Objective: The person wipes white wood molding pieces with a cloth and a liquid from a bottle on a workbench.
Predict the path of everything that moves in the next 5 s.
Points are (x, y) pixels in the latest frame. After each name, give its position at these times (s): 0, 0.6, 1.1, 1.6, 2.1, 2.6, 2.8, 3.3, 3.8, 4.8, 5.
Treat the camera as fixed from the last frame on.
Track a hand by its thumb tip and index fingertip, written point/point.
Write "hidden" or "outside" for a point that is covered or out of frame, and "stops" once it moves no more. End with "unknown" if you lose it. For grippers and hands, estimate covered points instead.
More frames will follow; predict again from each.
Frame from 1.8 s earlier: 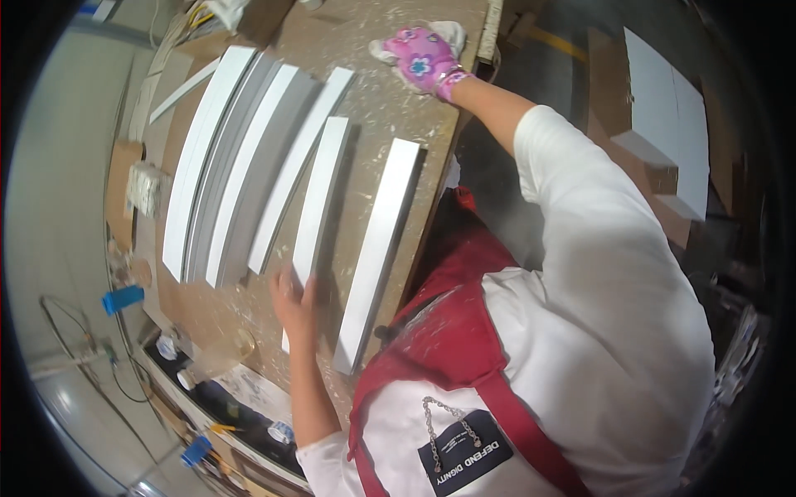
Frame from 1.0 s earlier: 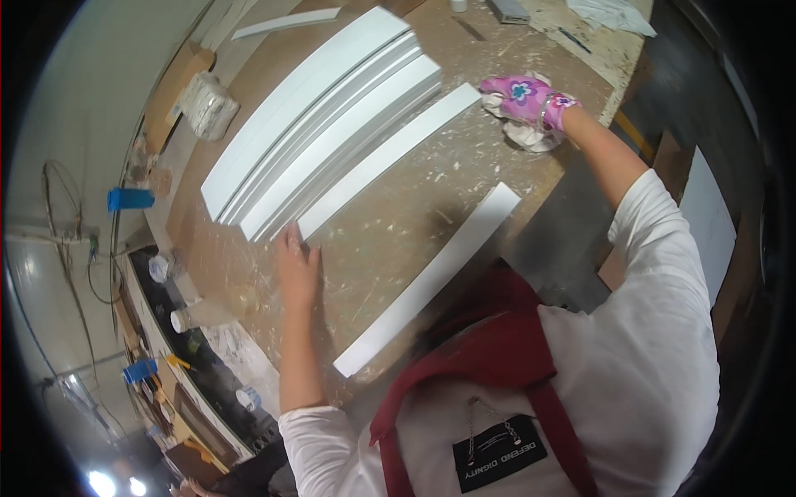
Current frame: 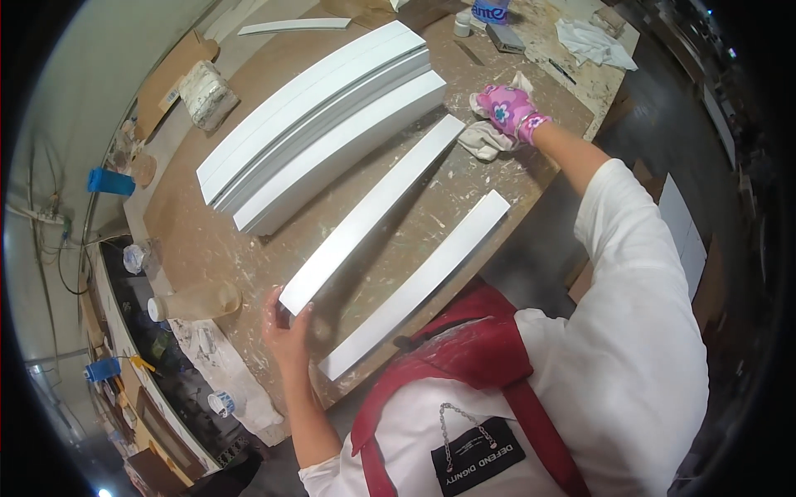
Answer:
white wiping cloth: (490, 132) (480, 131) (488, 121) (508, 118) (511, 119) (513, 121) (512, 121) (505, 128) (536, 115) (518, 135) (518, 132)
white molding strip: (373, 207) (367, 220) (361, 220) (364, 217) (377, 213) (377, 215) stops
small thin touch-up brush: hidden hidden hidden hidden hidden hidden hidden hidden (204, 352) (390, 156) (402, 150)
left hand: (309, 308)/(282, 287) (308, 309)/(285, 287) (304, 308)/(282, 289) (300, 314)/(280, 295) (398, 179)/(385, 177) (408, 178)/(397, 175) (412, 175)/(401, 172) (277, 292)/(285, 289) (203, 365)/(202, 362) (382, 159)/(378, 156) (401, 151)/(400, 153)
right hand: (488, 107)/(482, 99) (429, 151)/(438, 141) (443, 143)/(444, 140) (468, 131)/(461, 120) (448, 155)/(441, 138) (448, 155)/(440, 140) (447, 157)/(438, 140) (493, 142)/(487, 124) (537, 99)/(529, 83) (507, 144)/(504, 127) (505, 145)/(503, 128)

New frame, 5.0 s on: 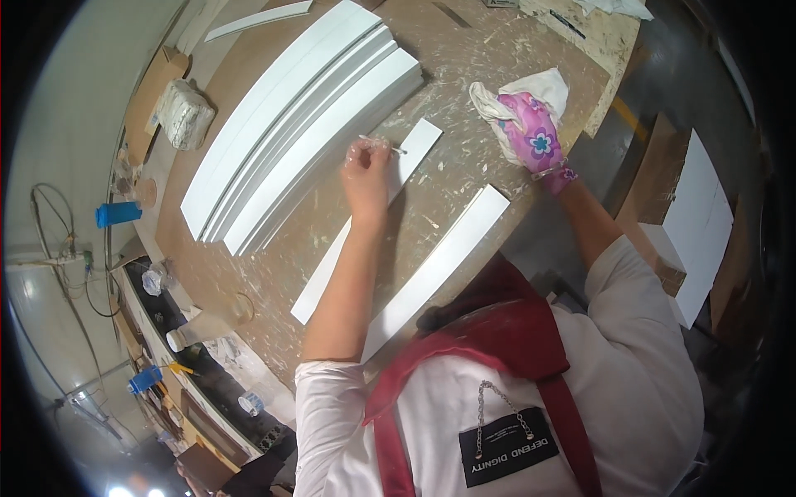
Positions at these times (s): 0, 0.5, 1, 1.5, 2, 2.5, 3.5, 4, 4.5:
white wiping cloth: (519, 104) (520, 106) (515, 104) (520, 108) (439, 104) (471, 121) (396, 190) (398, 219) (451, 126)
white molding strip: (368, 211) (368, 211) (368, 211) (368, 211) (368, 218) (369, 219) (341, 239) (353, 232) (357, 231)
small thin touch-up brush: (383, 144) (387, 148) (369, 154) (252, 370) hidden hidden hidden hidden hidden
left hand: (383, 146)/(383, 148) (389, 150)/(385, 151) (368, 159)/(363, 158) (250, 366)/(250, 363) (313, 325)/(290, 304) (316, 316)/(298, 300) (281, 320)/(303, 322) (293, 316)/(311, 319) (294, 320)/(315, 322)
right hand: (504, 120)/(500, 100) (509, 124)/(501, 99) (505, 125)/(499, 99) (516, 107)/(510, 86) (433, 128)/(409, 112) (430, 147)/(411, 140) (392, 180)/(356, 173) (361, 218)/(352, 206) (440, 115)/(422, 99)

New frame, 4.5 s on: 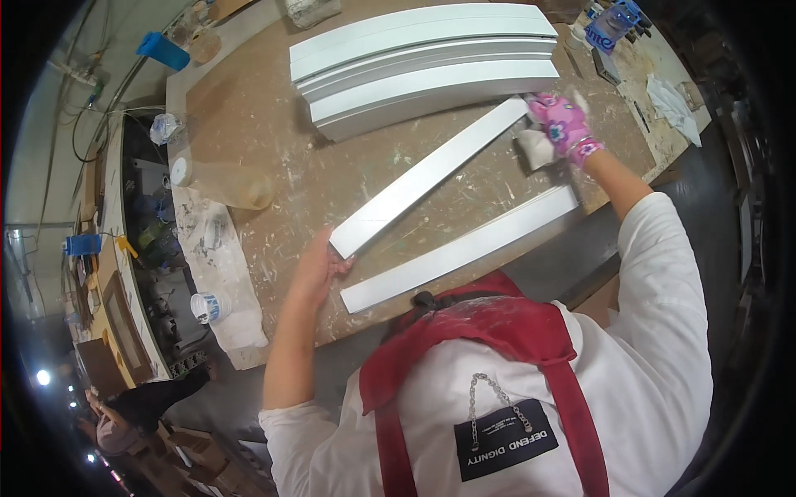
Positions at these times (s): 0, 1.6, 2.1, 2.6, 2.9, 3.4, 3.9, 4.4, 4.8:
white wiping cloth: (540, 137) (509, 137) (579, 145) (593, 143) (587, 141) (566, 127) (591, 156) (560, 151) (566, 140)
white molding strip: (430, 173) (417, 181) (413, 168) (441, 183) (473, 237) (464, 248) stops
white molding strip: (433, 82) (433, 82) (433, 82) (433, 82) (433, 82) (433, 78) (444, 160) (440, 167) (435, 168)
left hand: (327, 223)/(346, 238) (319, 247)/(326, 240) (301, 221)/(289, 207) (403, 225)/(389, 198) (438, 275)/(432, 244) (320, 112)/(295, 112) (331, 217)/(309, 187) (338, 222)/(308, 182) (340, 219)/(314, 184)
right hand: (537, 124)/(529, 106) (473, 161)/(456, 146) (572, 141)/(563, 119) (567, 142)/(562, 118) (560, 133)/(554, 116) (558, 101)/(550, 70) (579, 138)/(568, 122) (549, 121)/(544, 113) (532, 119)/(537, 116)

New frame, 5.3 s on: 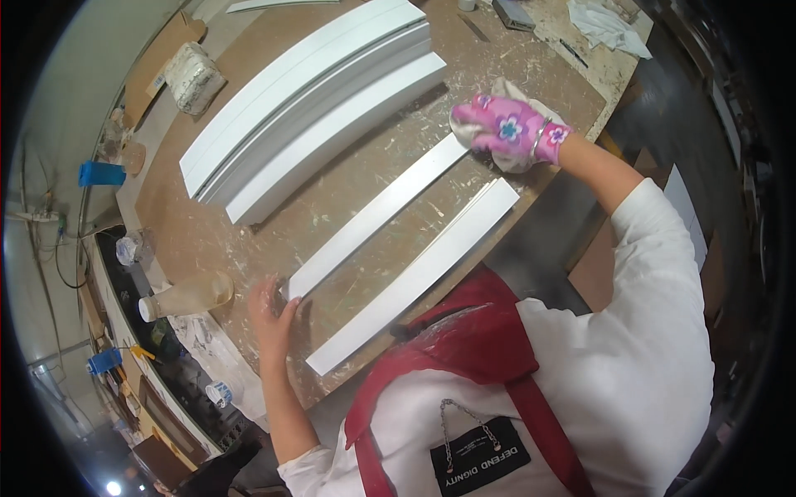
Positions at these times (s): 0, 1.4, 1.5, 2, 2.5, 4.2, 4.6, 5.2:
white wiping cloth: (504, 127) (530, 129) (527, 131) (386, 153) (537, 105) (514, 108) (514, 108) (501, 113)
white molding strip: (379, 211) (396, 194) (393, 198) (360, 226) (375, 217) (406, 293) stops
left hand: (290, 300)/(272, 277) (386, 167)/(381, 167) (348, 212)/(339, 201) (301, 306)/(281, 286) (290, 307)/(270, 283) (336, 376)/(319, 350) (260, 268)/(234, 248) (262, 217)/(235, 212)
right hand: (478, 140)/(464, 119) (468, 155)/(452, 127) (472, 153)/(458, 124) (390, 177)/(354, 159) (520, 96)/(507, 81) (476, 248)/(453, 215) (508, 115)/(510, 62) (514, 111)/(508, 82)

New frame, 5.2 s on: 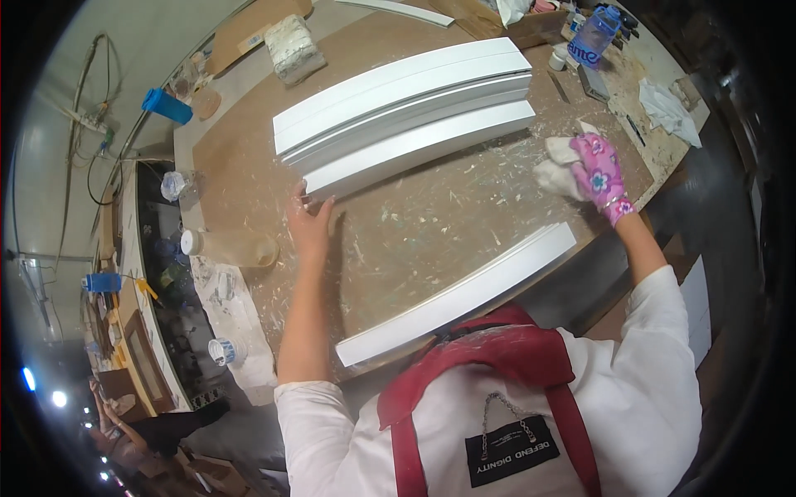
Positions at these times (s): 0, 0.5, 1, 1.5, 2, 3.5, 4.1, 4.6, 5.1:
white wiping cloth: (566, 168) (561, 139) (551, 164) (569, 119) (447, 199) (488, 197) (536, 158) (580, 158) (580, 158)
white molding strip: (402, 91) (402, 91) (409, 91) (411, 173) (420, 228) (411, 226) (431, 239) (410, 236) (456, 302)
left hand: (330, 198)/(304, 185) (290, 144)/(262, 120) (304, 162)/(290, 135) (316, 258)/(280, 221) (348, 296)/(293, 249) (341, 280)/(339, 265) (326, 283)/(343, 295) (310, 275)/(323, 280) (358, 364)/(350, 334)
right hand: (576, 169)/(577, 143) (577, 133)/(573, 119) (554, 164)/(558, 148) (574, 105)/(553, 97) (455, 233)/(429, 205) (487, 198)/(471, 178) (523, 163)/(529, 157) (500, 213)/(482, 183) (541, 279)/(522, 243)

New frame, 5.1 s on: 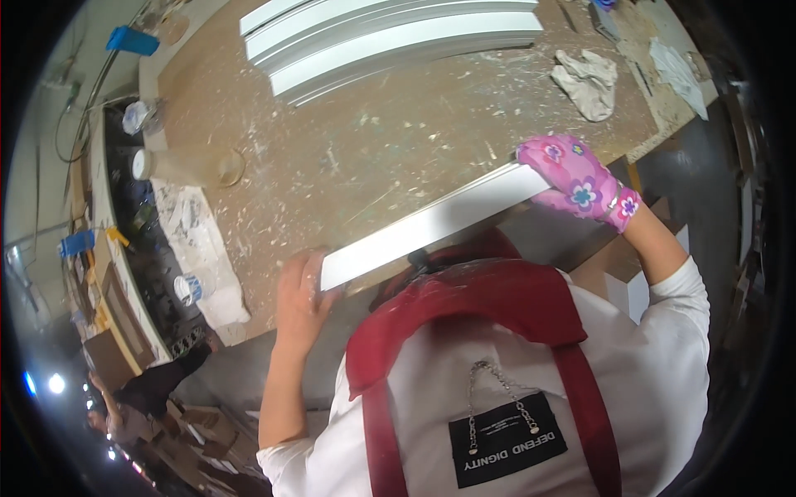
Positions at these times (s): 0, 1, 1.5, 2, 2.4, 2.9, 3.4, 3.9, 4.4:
white wiping cloth: (586, 83) (584, 30) (562, 52) (476, 61) (560, 77) (366, 111) (325, 133) (559, 65) (316, 111)
white molding strip: (388, 10) outside (390, 34) (423, 117) (433, 116) (425, 114) (452, 120) (416, 128) (425, 135)
left hand: (331, 291)/(322, 254) (280, 59)/(247, 53) (260, 94)/(229, 78) (313, 185)/(283, 143) (313, 185)/(288, 147) (327, 178)/(267, 121) (303, 158)/(322, 178) (292, 189)/(292, 166) (404, 194)/(389, 151)
right hand: (540, 200)/(522, 158) (596, 40)/(590, 25) (572, 66)/(562, 41) (517, 73)/(492, 33) (540, 86)/(538, 81) (420, 134)/(378, 110) (356, 149)/(331, 115) (560, 57)/(556, 52) (346, 120)/(324, 110)

